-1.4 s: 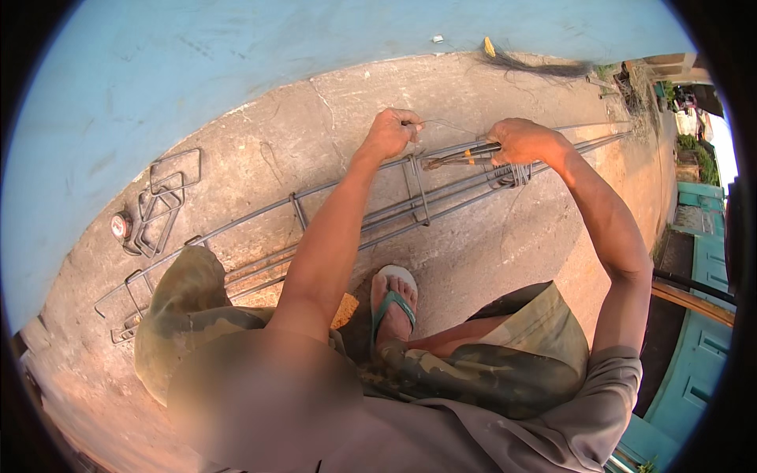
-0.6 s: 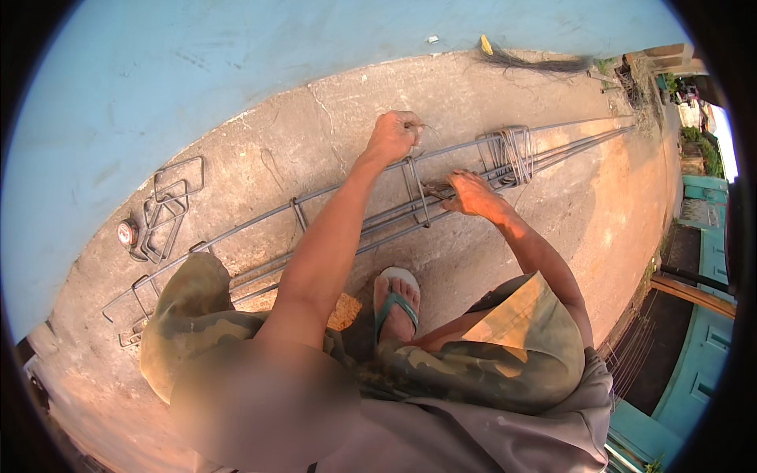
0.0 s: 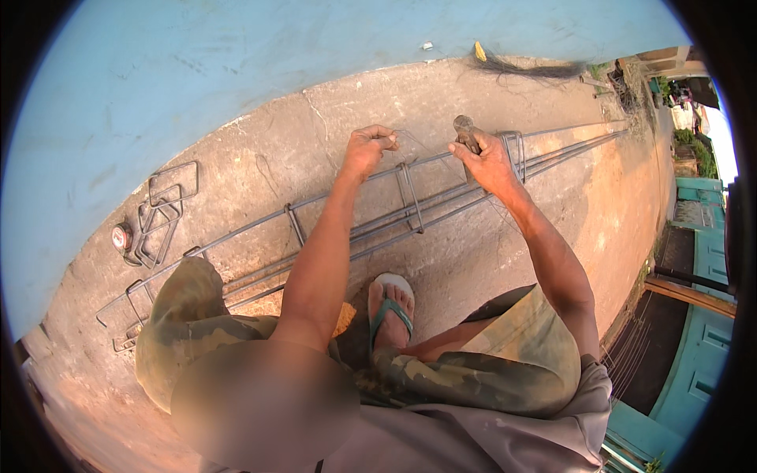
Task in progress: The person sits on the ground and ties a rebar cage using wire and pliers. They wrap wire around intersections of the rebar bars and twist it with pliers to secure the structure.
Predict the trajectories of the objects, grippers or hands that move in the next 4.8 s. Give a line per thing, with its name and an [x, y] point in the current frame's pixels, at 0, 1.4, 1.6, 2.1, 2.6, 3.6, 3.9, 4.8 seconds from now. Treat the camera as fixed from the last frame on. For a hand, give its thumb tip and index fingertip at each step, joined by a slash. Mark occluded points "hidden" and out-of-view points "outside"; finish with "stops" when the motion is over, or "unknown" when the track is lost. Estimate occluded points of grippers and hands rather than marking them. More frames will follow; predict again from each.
pliers with orange-banded handles: [471, 144] [444, 133] [442, 137] [469, 148] [443, 142] [477, 156] [463, 123] [381, 111]
thin piece of tie wire: [402, 134] [405, 135] [404, 135] hidden hidden [458, 147] [413, 116] [435, 126]
left hand: [395, 137]/[397, 139] [405, 138]/[405, 143] [404, 137]/[405, 142] [446, 166]/[451, 137] [443, 158]/[440, 155] [460, 159]/[455, 137] [421, 109]/[413, 124] [437, 103]/[439, 123]
right hand: [452, 152]/[463, 157] [458, 112]/[454, 105] [460, 119]/[466, 116] [469, 158]/[487, 150] [458, 159]/[466, 137] [489, 166]/[496, 152] [483, 146]/[496, 135] [438, 143]/[438, 126]

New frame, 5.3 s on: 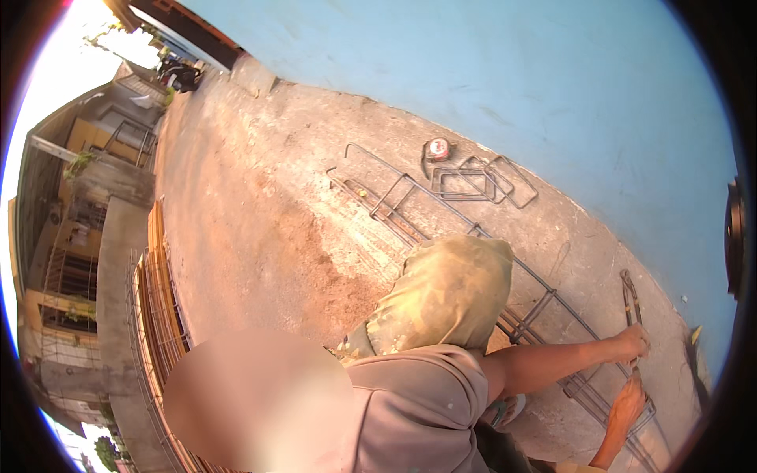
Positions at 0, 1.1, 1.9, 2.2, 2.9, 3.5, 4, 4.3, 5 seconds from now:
thin piece of tie wire: [638, 363] [606, 397] [565, 398] [566, 396] [568, 398] [567, 399] [564, 393] [562, 393] [568, 398]
left hand: [646, 353]/[644, 354] [627, 385]/[617, 391] [568, 400]/[563, 389] [569, 394]/[572, 380] [570, 399]/[574, 395] [566, 402]/[571, 397] [555, 393]/[562, 384] [555, 388]/[567, 376] [561, 397]/[579, 388]
right hand: [631, 381]/[636, 370] [596, 410]/[595, 403] [568, 401]/[570, 394] [571, 394]/[572, 388] [560, 397]/[561, 393] [562, 395]/[565, 391] [562, 399]/[564, 396] stops

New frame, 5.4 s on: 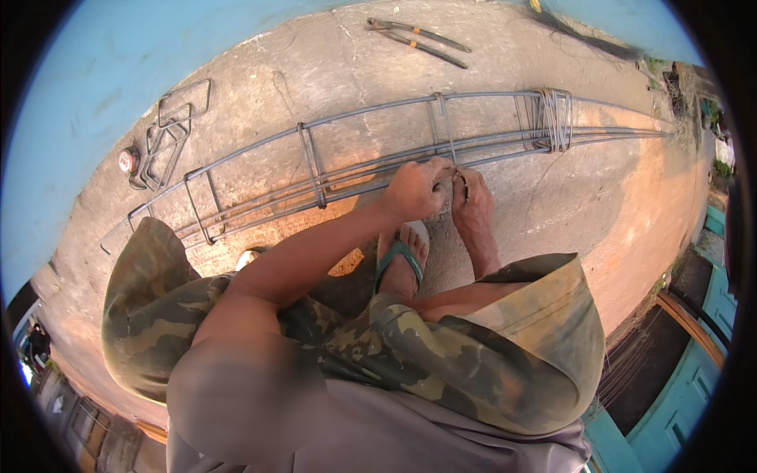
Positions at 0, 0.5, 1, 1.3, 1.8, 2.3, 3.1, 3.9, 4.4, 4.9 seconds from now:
pliers with orange-banded handles: [414, 38] [414, 38] [414, 38] [414, 38] [494, 69] [505, 189] [505, 199] [493, 205] [480, 222] [488, 214]
left hand: [437, 189]/[448, 162] [457, 172]/[448, 173] [458, 173]/[451, 170] [460, 175]/[452, 173] [463, 164]/[450, 177] [467, 157]/[452, 172] [463, 155]/[446, 165] [457, 159]/[440, 173] [449, 185]/[466, 156] [485, 234]/[486, 228]
right hand: [456, 178]/[459, 172] [459, 190]/[460, 187] [470, 196]/[474, 196] [451, 66]/[461, 39] [494, 120]/[497, 117] [533, 221]/[521, 188] [521, 218]/[520, 199] [507, 234]/[513, 224] [487, 236]/[485, 249] [491, 257]/[514, 227]

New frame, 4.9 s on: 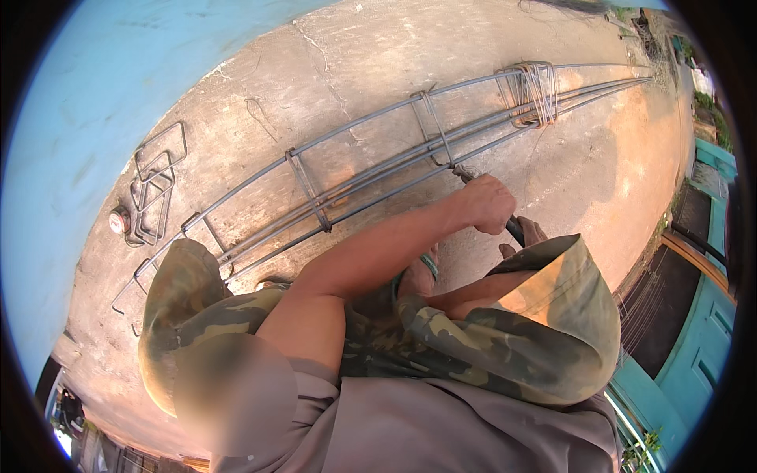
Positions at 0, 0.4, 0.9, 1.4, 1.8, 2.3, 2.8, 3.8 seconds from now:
pliers with orange-banded handles: [491, 203] [489, 209] [497, 205] [496, 205] [504, 203] [489, 222] [503, 223] [491, 211]
left hand: [490, 221]/[490, 214] [494, 219]/[496, 211] [485, 214]/[489, 210] [511, 214]/[517, 206] [506, 225]/[515, 213] [499, 250]/[509, 234] [491, 235]/[507, 208] [491, 221]/[510, 197]
right hand: [499, 243]/[517, 210] [510, 255]/[521, 221] [546, 245]/[566, 197] [520, 243]/[523, 227] [518, 237]/[539, 197] [497, 258]/[496, 260] [513, 239]/[502, 256] [511, 225]/[503, 230]

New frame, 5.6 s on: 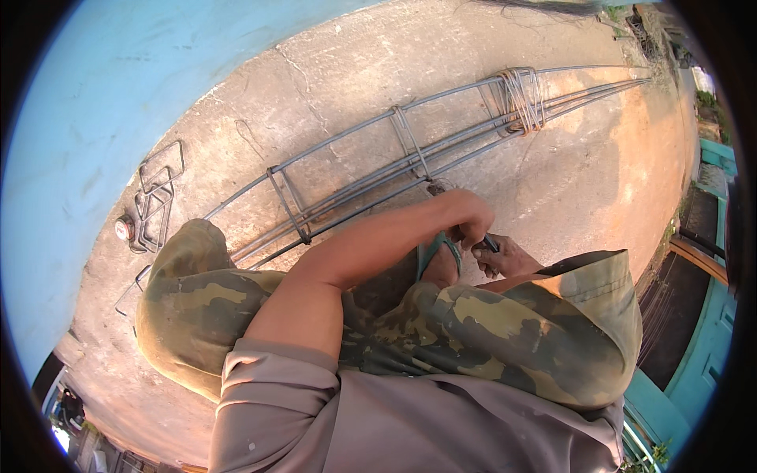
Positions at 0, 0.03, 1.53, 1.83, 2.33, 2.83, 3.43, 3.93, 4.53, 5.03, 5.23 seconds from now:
pliers with orange-banded handles: [465, 219] [466, 219] [504, 193] [508, 201] [504, 178] [484, 173] stops
thin piece of tie wire: hidden hidden hidden hidden hidden [559, 142] [476, 7] [451, 11] hidden hidden hidden
left hand: [462, 253]/[464, 247] [462, 251]/[464, 246] [499, 209]/[505, 196] [496, 199]/[499, 200] [502, 175]/[498, 169] [540, 139]/[534, 137] [477, 5]/outside [235, 57]/[361, 35] outside unknown
right hand: [477, 253]/[473, 258] [478, 252]/[473, 258] [518, 223]/[522, 218] [521, 215]/[522, 203] [521, 192]/[525, 176] [581, 152]/[570, 142] [492, 11]/[487, 19] [467, 12]/[467, 16] [433, 6]/[433, 7] [452, 14]/[452, 15] [447, 16]/[448, 17]

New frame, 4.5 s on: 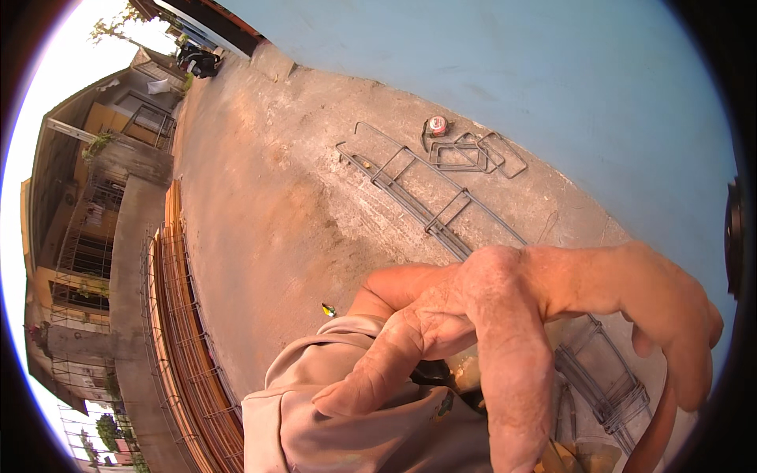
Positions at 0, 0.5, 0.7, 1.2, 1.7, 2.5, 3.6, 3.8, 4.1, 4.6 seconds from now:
left hand: [448, 332]/[565, 344] [442, 333]/[561, 348] [460, 327]/[571, 340] [488, 332]/[585, 341] [504, 321]/[586, 330] [526, 284]/[590, 301] [568, 151]/[576, 164] [565, 156]/[569, 164] [566, 166]/[565, 172] [510, 249]/[497, 243]
right hand: [668, 308]/[668, 309] [668, 323]/[667, 324] [665, 322]/[665, 323] [664, 320]/[662, 322] [662, 320]/[660, 322] [660, 322]/[658, 324] [658, 330]/[658, 334] [657, 331]/[657, 335] [661, 340]/[661, 345] [637, 414]/[635, 413]

